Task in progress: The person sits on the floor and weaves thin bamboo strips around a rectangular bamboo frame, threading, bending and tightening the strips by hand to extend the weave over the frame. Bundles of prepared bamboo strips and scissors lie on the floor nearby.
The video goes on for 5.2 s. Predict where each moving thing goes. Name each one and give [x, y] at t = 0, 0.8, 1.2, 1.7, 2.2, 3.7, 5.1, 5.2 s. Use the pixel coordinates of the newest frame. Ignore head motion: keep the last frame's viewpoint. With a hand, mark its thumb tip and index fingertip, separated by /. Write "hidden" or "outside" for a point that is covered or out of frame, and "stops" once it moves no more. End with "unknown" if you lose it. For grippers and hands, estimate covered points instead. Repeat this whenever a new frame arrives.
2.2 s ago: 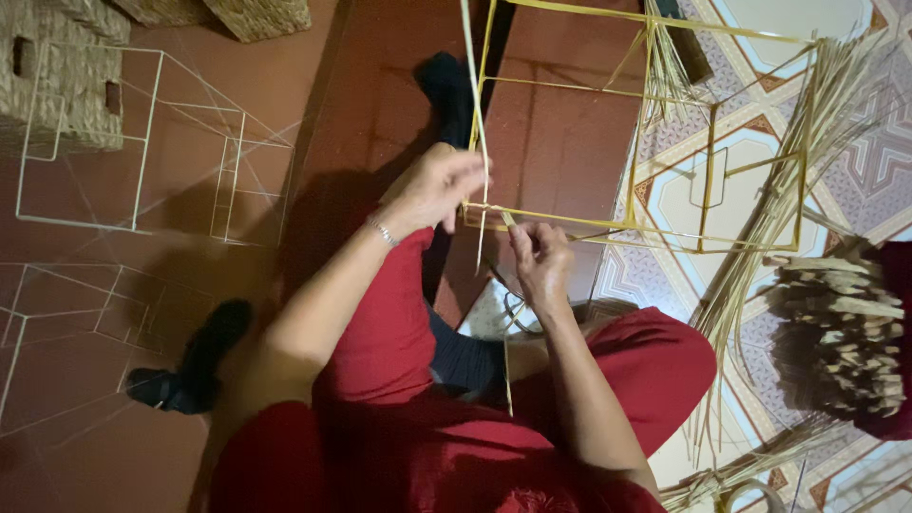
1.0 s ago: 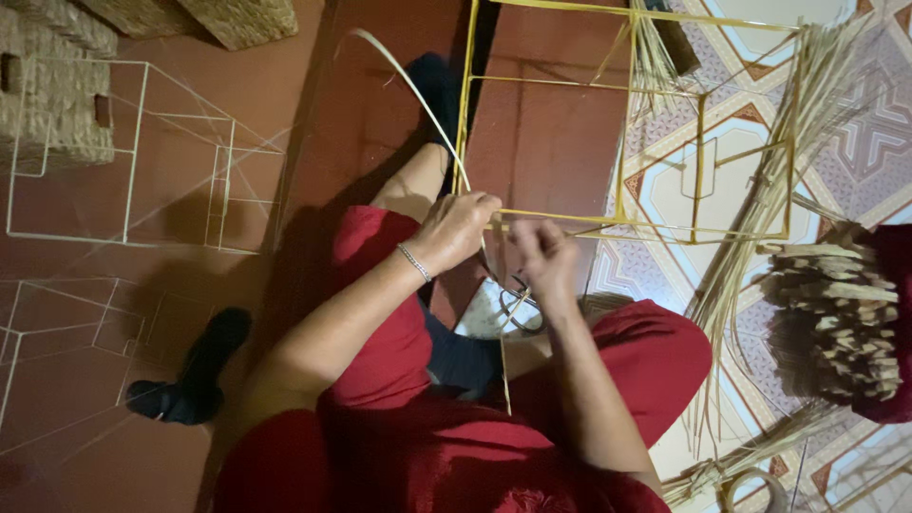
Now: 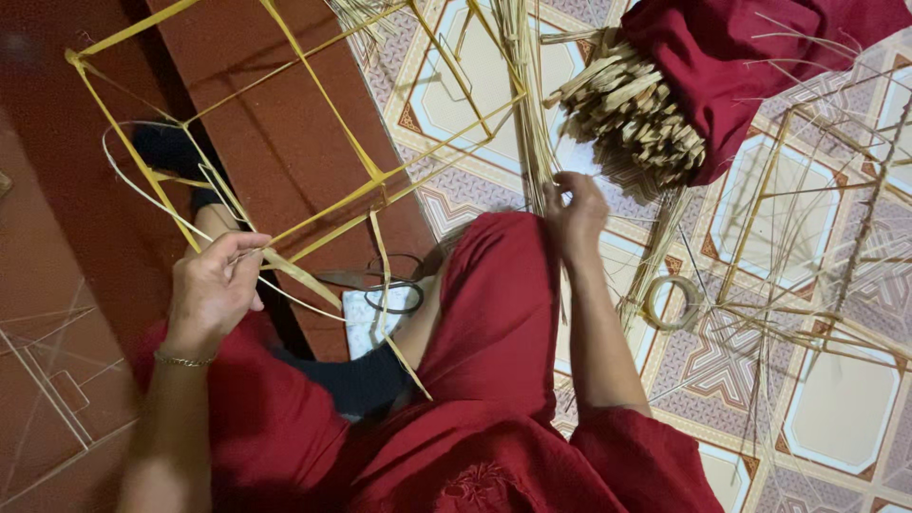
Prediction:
yellow rectangular frame: [299, 107] [302, 102] [304, 111] [304, 111] [304, 111] [304, 111] [313, 91] [312, 89]
thin bamboo strip: [178, 218] [188, 227] [205, 248] stops
thin bamboo strip: hidden [561, 272] [418, 306] [260, 238] [282, 230] [518, 251] [65, 168] [95, 151]
flat tan wrapping strip: [302, 276] [308, 263] [311, 255] [311, 255] [311, 255] [311, 255] [271, 260] [270, 258]
left hand: [259, 253]/[268, 242] [306, 249]/[304, 232] [368, 285]/[382, 282] [303, 266]/[313, 256] [318, 262]/[323, 246] [530, 215]/[524, 223] [122, 177]/[127, 186] [164, 173]/[161, 185]
right hand: [540, 186]/[549, 182] [555, 246]/[552, 241] [465, 276]/[464, 266] [587, 208]/[587, 208] [593, 230]/[588, 223] [557, 234]/[565, 222] [332, 256]/[318, 226] [318, 258]/[309, 233]

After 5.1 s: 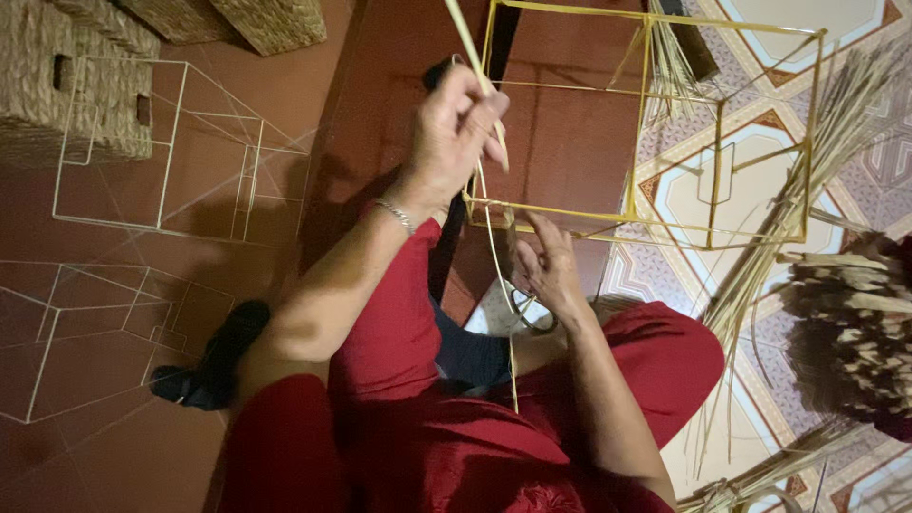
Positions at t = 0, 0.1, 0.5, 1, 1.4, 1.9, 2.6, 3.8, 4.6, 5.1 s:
thin bamboo strip: [483, 192] [483, 192] [483, 192] [469, 139] [471, 144] [473, 146] [473, 150] [476, 135] [469, 141] [468, 144]
thin bamboo strip: [477, 68] [487, 68] [494, 89] [497, 109] [505, 110] [506, 121] [498, 124] [520, 106] [582, 95] [590, 115]
flat tan wrapping strip: [509, 218] [507, 216] [509, 219] [512, 220] [539, 238] [527, 174] [509, 233] [500, 219] [502, 222] [523, 211]
left hand: [503, 98]/[493, 104] [511, 111]/[497, 116] [511, 126]/[500, 129] [510, 176]/[502, 180] [512, 187]/[503, 190] [508, 204]/[507, 188] [510, 203]/[508, 204] [508, 195]/[510, 198] [501, 206]/[513, 190] [505, 207]/[513, 192]
right hand: [521, 245]/[529, 216] [509, 238]/[517, 215] [519, 239]/[518, 245] [523, 238]/[520, 243] [537, 210]/[530, 212] [565, 197]/[537, 209] [507, 242]/[509, 247] [491, 232]/[495, 229] [507, 238]/[507, 229] [546, 210]/[550, 212]

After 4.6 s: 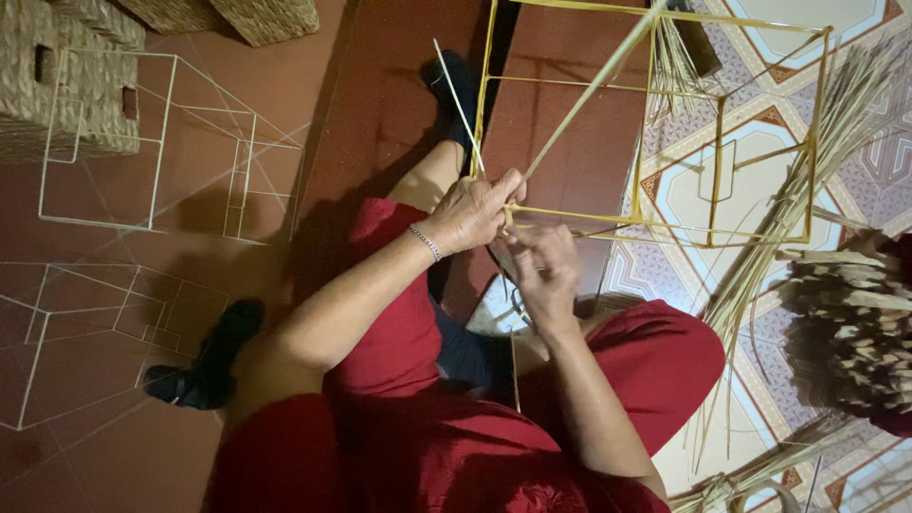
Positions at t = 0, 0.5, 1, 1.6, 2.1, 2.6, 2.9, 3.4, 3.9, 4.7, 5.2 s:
yellow rectangular frame: [648, 121] [653, 124] [653, 122] [651, 121] [650, 120] [653, 122] [652, 126] [632, 138] stops
thin bamboo strip: [472, 140] [472, 143] [477, 147] [479, 151] [479, 149] [475, 148] [487, 177] [480, 174] [487, 169] [495, 169] [502, 173]
thin bamboo strip: [587, 93] [595, 113] [539, 87] [553, 87] [573, 82] [560, 85] [522, 86] [515, 110] [523, 89] [529, 82] [532, 83]
flat tan wrapping strip: [510, 225] [531, 213] [537, 215] [535, 216] [544, 215] [542, 220] [534, 218] [553, 241] stops
left hand: [504, 205]/[516, 189] [507, 206]/[516, 191] [517, 213]/[527, 208] [516, 210]/[529, 191] [524, 217]/[534, 209] [520, 220]/[526, 211] [491, 192]/[486, 155] [523, 216]/[539, 212] [529, 213]/[541, 207] stops
right hand: [510, 239]/[511, 229] [550, 209]/[554, 212] [562, 191]/[584, 177] [559, 212]/[560, 205] [569, 203]/[575, 201] [541, 228]/[548, 217] [541, 226]/[550, 232] [633, 267]/[634, 265] [734, 326]/[733, 325] [697, 426]/[699, 423] [717, 390]/[713, 391]

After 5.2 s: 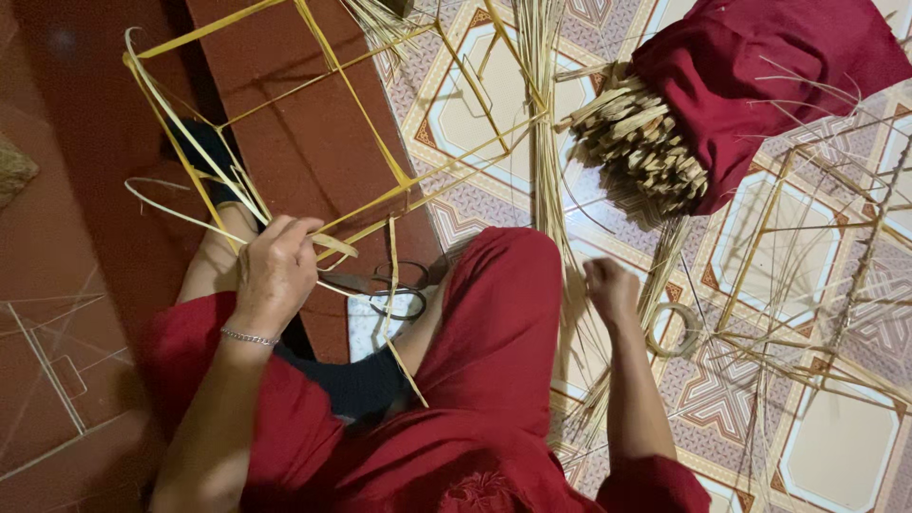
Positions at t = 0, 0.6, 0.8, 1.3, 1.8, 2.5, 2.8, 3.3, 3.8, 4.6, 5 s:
yellow rectangular frame: [335, 121] [337, 120] [337, 119] [338, 118] [345, 104] [358, 98] stops
thin bamboo strip: [221, 232] [220, 231] [220, 231] [222, 231] [226, 234] [188, 244] stops
thin bamboo strip: [188, 134] [185, 130] [185, 129] [186, 128] [184, 133] [141, 174] stops
thin bamboo strip: hidden hidden [581, 205] [616, 154] [546, 171] [370, 140] [286, 152] [194, 177] [185, 181] [67, 365] [61, 414]
flat tan wrapping strip: [335, 245] [334, 243] [334, 243] [335, 243] [334, 242] [285, 264] stops
left hand: [307, 237]/[317, 222] [305, 236]/[315, 226] [305, 236]/[314, 225] [308, 235]/[314, 222] [316, 236]/[318, 221] [396, 217]/[391, 203] [341, 201]/[330, 192] [263, 205]/[258, 193] [261, 225]/[259, 212] [138, 328]/[152, 312] [284, 319]/[272, 308]
right hand: [587, 262]/[588, 264] [566, 219]/[570, 222] [577, 215]/[579, 217] [603, 205]/[601, 205] [554, 204]/[545, 203] [442, 282]/[439, 286] [467, 281]/[458, 261] [561, 231]/[574, 210] [424, 291]/[418, 286] [363, 213]/[355, 213] [346, 248]/[337, 238]

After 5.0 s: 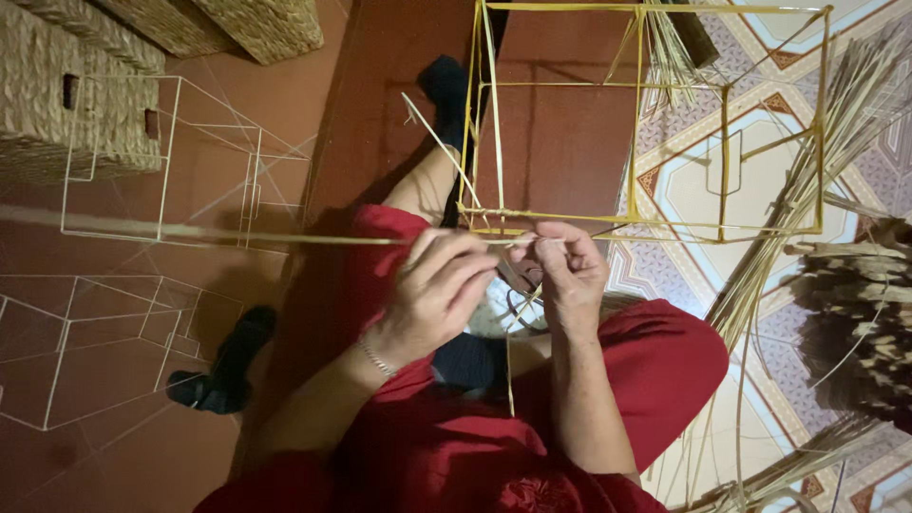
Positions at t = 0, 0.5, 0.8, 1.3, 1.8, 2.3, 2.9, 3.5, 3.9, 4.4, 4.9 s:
thin bamboo strip: [299, 238] [352, 274] [353, 289] [361, 284] [367, 300] [370, 308] [379, 309] [377, 341] [450, 326] [427, 261] [481, 231]
left hand: [486, 272]/[485, 259] [505, 255]/[506, 247] [515, 256]/[515, 247] [521, 264]/[519, 256] [524, 270]/[522, 266] [528, 271]/[524, 267] [525, 361]/[535, 353] outside [424, 363]/[429, 342] [392, 277]/[396, 273] [455, 245]/[466, 244]
right hand: [548, 242]/[545, 229] [559, 249]/[558, 245] [546, 261]/[545, 253] [546, 266]/[547, 261] [542, 272]/[541, 270] [542, 270]/[540, 268] [565, 325]/[555, 330] [595, 503]/[580, 481] [677, 248]/[676, 249] [755, 231]/[752, 235] [600, 245]/[587, 254]

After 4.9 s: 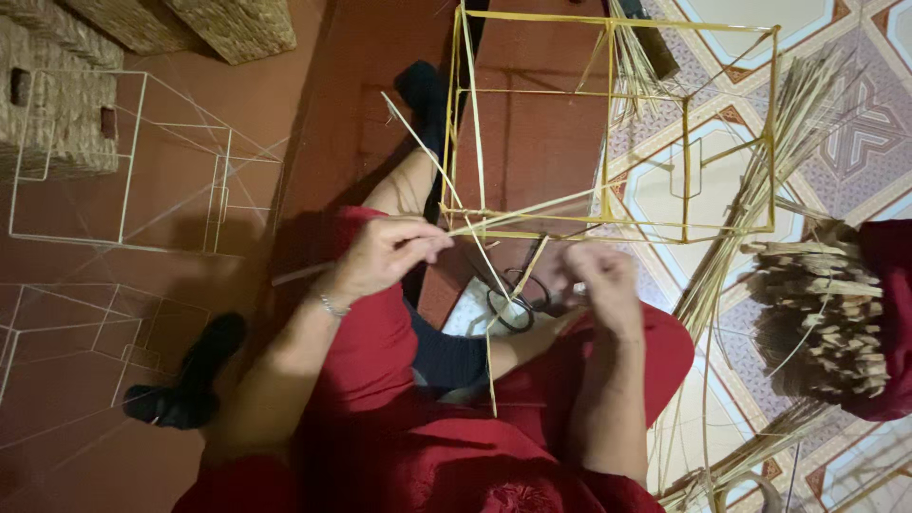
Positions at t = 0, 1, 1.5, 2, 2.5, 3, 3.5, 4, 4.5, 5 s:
thin bamboo strip: [463, 231] [324, 338] [496, 336] [483, 378] [467, 352] [484, 248] [344, 144] [397, 154] [321, 104] [468, 98]
left hand: [437, 245]/[448, 244] [476, 489]/[491, 453] [473, 423]/[471, 380] [478, 435]/[462, 392] [453, 453]/[451, 430] [436, 341]/[451, 327] [393, 197]/[384, 208] [445, 207]/[436, 210] [381, 142]/[386, 150] [453, 75]/[462, 78]
right hand: [577, 244]/[564, 253] [577, 503]/[560, 486] [657, 316]/[648, 320] [904, 400]/[884, 403] unknown

